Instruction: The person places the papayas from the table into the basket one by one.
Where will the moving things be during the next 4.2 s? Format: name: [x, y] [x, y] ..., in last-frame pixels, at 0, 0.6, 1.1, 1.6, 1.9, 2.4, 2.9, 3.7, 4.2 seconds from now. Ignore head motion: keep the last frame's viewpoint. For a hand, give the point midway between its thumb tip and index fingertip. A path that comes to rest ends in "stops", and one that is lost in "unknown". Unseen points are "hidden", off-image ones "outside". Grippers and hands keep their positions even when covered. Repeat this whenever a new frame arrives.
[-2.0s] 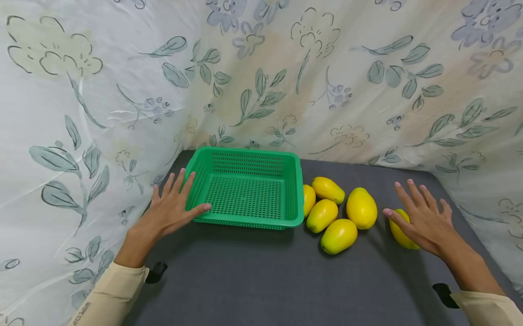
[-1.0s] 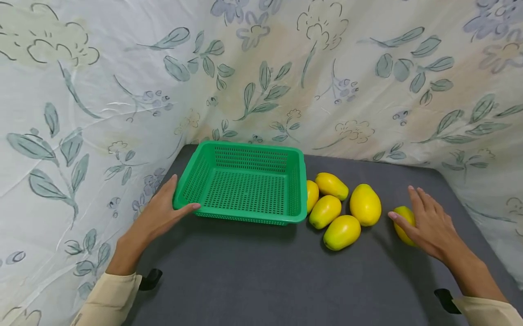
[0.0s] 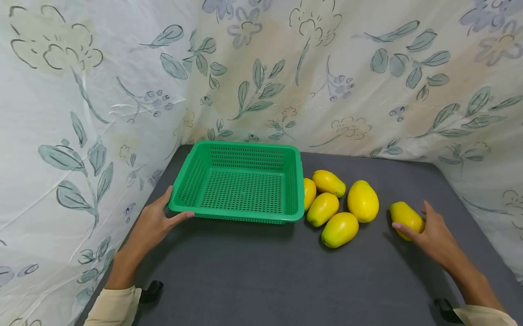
small yellow papaya: [406, 220] [406, 220] [410, 217] [406, 208] [399, 202] [387, 196] [372, 193] [329, 189] [303, 187]
right hand: [416, 211] [411, 217] [414, 216] [410, 207] [403, 202] [392, 195] [377, 192] [332, 187] [306, 186]

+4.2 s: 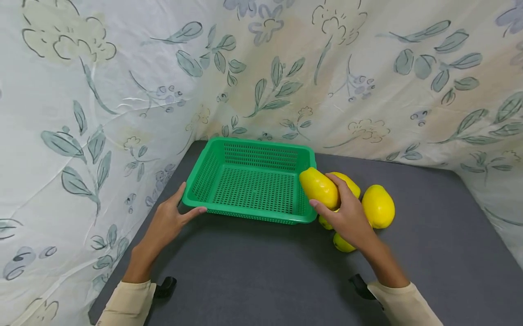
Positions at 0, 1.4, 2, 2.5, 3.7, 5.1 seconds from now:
small yellow papaya: [320, 188] [278, 199] stops
right hand: [321, 187] [316, 191] [336, 191] [356, 191] [389, 195] [382, 203]

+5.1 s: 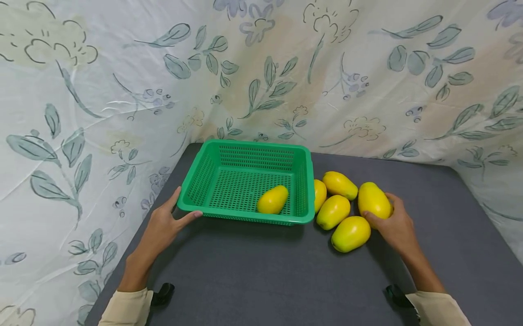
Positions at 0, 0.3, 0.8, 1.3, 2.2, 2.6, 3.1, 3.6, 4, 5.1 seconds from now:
large yellow papaya: [374, 203] [380, 204] [382, 201] [378, 197] [357, 191] [351, 189] [341, 189] [331, 188] [320, 188] [242, 179]
right hand: [380, 202] [387, 203] [390, 199] [385, 196] [363, 191] [357, 189] [347, 189] [338, 187] [329, 187] [320, 187]

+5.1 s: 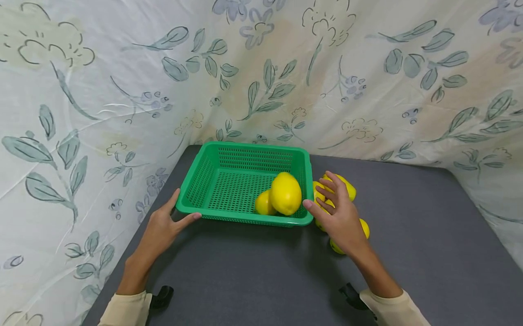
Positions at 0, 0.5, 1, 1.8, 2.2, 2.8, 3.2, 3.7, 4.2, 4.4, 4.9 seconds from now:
right hand: [319, 187] [322, 191] [328, 193] [344, 200] [354, 204] [363, 214] [360, 219] [352, 227] [347, 229] stops

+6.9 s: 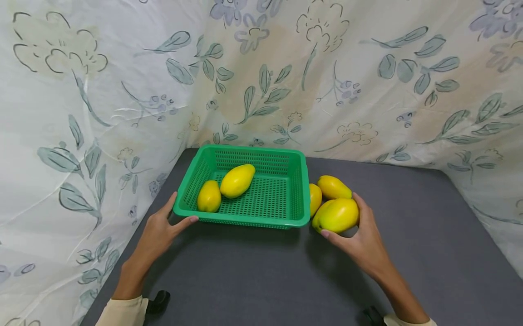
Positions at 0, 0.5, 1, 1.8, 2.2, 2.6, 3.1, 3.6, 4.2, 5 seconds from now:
greenish-yellow papaya: [339, 216] [323, 209] [309, 204] [243, 206] stops
right hand: [341, 212] [326, 205] [311, 199] [301, 195] [306, 198] [311, 200] [320, 202] [332, 204] [341, 207] [336, 209]

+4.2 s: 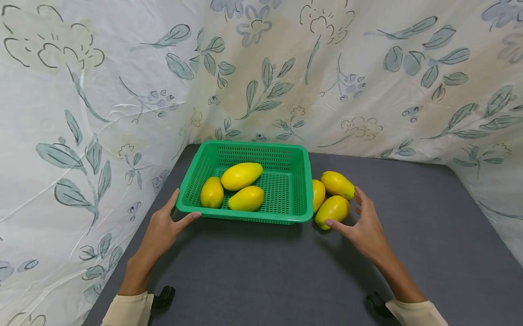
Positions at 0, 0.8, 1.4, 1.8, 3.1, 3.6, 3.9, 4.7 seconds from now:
green-tipped yellow papaya: [332, 213] [332, 213] [331, 211] [327, 216] [335, 212] [334, 206] [334, 203] [313, 199]
right hand: [345, 203] [339, 206] [336, 208] [334, 213] [342, 208] [345, 201] [345, 197] [324, 193]

